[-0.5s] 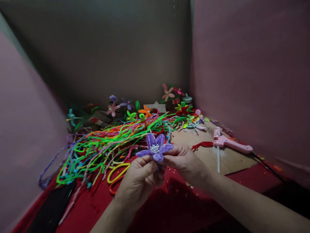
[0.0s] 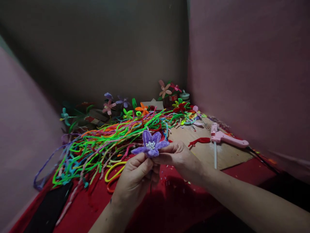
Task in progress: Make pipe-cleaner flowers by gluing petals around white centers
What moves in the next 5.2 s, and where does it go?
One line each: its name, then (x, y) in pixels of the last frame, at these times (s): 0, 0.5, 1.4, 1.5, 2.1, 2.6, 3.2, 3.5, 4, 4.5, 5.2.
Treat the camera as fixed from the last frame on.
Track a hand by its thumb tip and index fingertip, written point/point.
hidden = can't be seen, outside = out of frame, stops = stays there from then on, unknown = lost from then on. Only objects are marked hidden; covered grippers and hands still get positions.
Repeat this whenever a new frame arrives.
purple pipe-cleaner flower: (151, 146) (150, 142) (143, 138) (145, 138) (149, 139) (150, 140) (154, 143) (151, 142) (141, 138) (143, 139) (131, 136)
yellowish tape roll with white core: hidden hidden (186, 163) (185, 160) (189, 150) (180, 151) (169, 161) (169, 159) (163, 152) (178, 165) (181, 164)
left hand: (154, 160)/(155, 165) (152, 156)/(155, 159) (148, 150)/(150, 156) (150, 150)/(151, 155) (153, 150)/(155, 154) (154, 151)/(157, 155) (158, 156)/(162, 152) (156, 153)/(160, 150) (147, 148)/(150, 148) (150, 152)/(153, 154) (139, 147)/(142, 148)
right hand: (155, 158)/(153, 169) (160, 154)/(152, 148) (175, 152)/(170, 148) (184, 166)/(177, 150) (193, 159)/(182, 134) (185, 146)/(175, 138) (166, 155)/(163, 148) (168, 164)/(161, 147) (161, 160)/(155, 153) (169, 159)/(166, 174) (173, 156)/(170, 166)

